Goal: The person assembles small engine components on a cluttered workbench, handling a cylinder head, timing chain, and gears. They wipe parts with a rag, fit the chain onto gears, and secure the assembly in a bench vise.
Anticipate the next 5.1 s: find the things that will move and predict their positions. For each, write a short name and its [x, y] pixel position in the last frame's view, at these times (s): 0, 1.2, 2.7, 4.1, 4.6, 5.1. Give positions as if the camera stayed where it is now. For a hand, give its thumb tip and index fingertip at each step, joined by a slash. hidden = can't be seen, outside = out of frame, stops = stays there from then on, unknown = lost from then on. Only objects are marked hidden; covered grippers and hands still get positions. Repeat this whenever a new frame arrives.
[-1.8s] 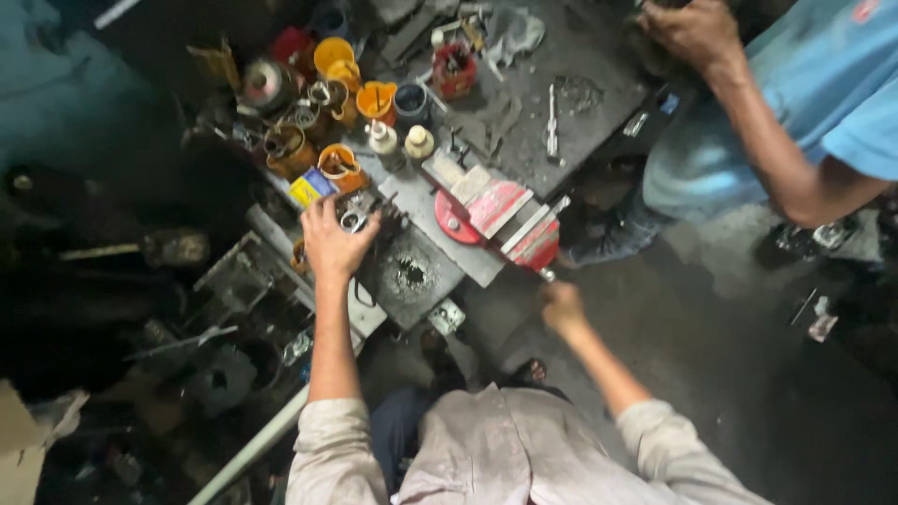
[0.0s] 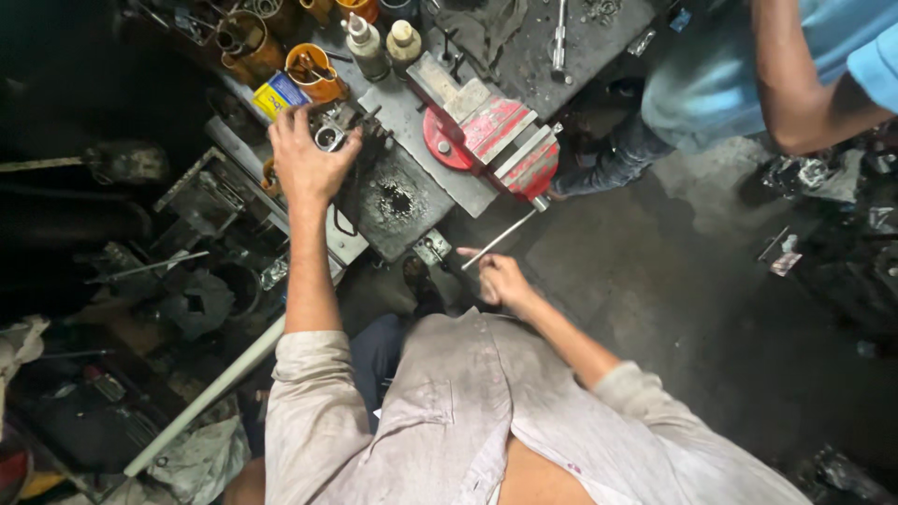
metal cylinder head with gear: [338, 133] [342, 137] [341, 166] [396, 146] [456, 141] [459, 156]
steel vise handle: [500, 238] [584, 162] stops
dark timing chain: hidden hidden [379, 196] [443, 196] [491, 232] [465, 220]
left hand: [357, 137]/[313, 109] [334, 127]/[291, 93] [320, 139]/[331, 134] [400, 158]/[353, 100] [458, 165]/[419, 91] [463, 180]/[424, 106]
right hand: [491, 263]/[478, 253] [587, 169]/[581, 156] [393, 216]/[391, 223] [453, 206]/[447, 215] [484, 236]/[484, 215] [448, 222]/[476, 194]

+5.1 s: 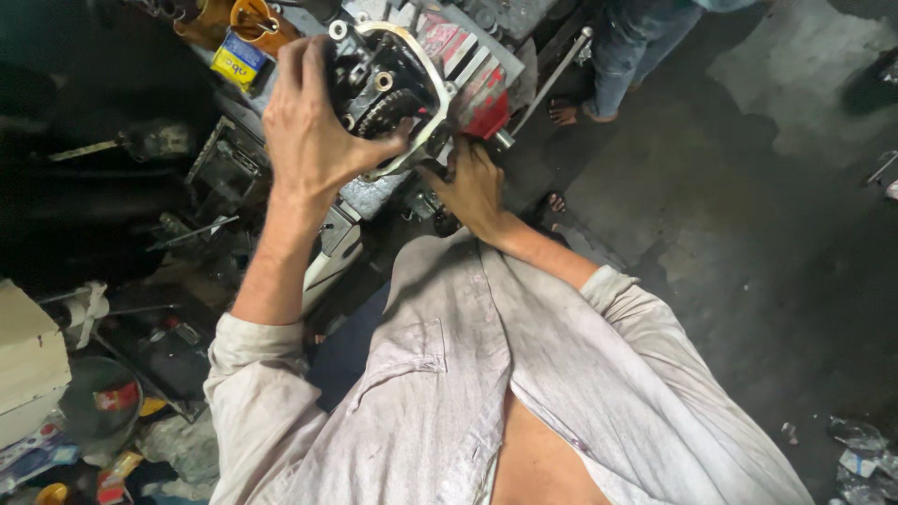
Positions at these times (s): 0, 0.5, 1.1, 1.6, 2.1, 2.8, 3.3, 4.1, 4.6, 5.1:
metal cylinder head with gear: [384, 95] [385, 99] [404, 67] [410, 60] [411, 61] [411, 61] [411, 61] [417, 63] [421, 71] [434, 74]
left hand: [398, 123]/[325, 41] [394, 126]/[324, 34] [418, 92]/[345, 3] [424, 81]/outside [302, 133]/[322, 125] [455, 135]/[463, 146] [466, 133]/[464, 127] [459, 148]/[459, 131] [473, 159]/[469, 139] [471, 159]/[473, 152]
right hand: [421, 170]/[451, 134] [404, 151]/[419, 136] [450, 134]/[442, 143] [453, 133]/[444, 145] [457, 140]/[453, 153] [463, 137]/[466, 146] [463, 161]/[468, 146] [453, 140]/[440, 112] [448, 157]/[452, 116] [445, 153]/[456, 109]

